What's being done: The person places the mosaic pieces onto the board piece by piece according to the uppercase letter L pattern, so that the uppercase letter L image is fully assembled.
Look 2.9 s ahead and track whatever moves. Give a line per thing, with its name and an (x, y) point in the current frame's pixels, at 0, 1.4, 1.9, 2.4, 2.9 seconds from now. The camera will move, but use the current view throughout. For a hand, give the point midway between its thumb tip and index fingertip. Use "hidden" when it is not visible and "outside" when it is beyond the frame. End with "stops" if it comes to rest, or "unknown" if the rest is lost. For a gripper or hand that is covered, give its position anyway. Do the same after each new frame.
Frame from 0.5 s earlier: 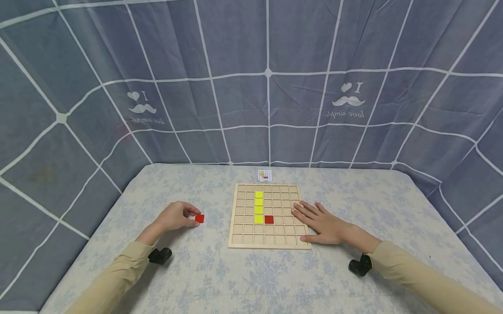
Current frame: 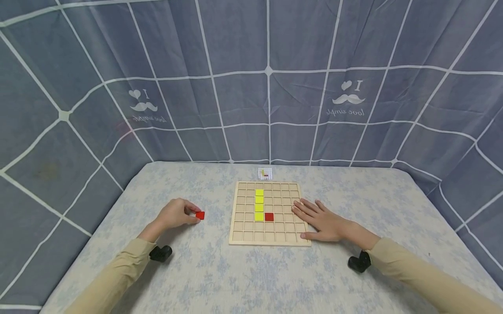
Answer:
red square mosaic tile: (200, 215) (246, 209) (264, 210) (275, 214) (280, 216)
left hand: (197, 217) (243, 211) (262, 213) (273, 216) (278, 218)

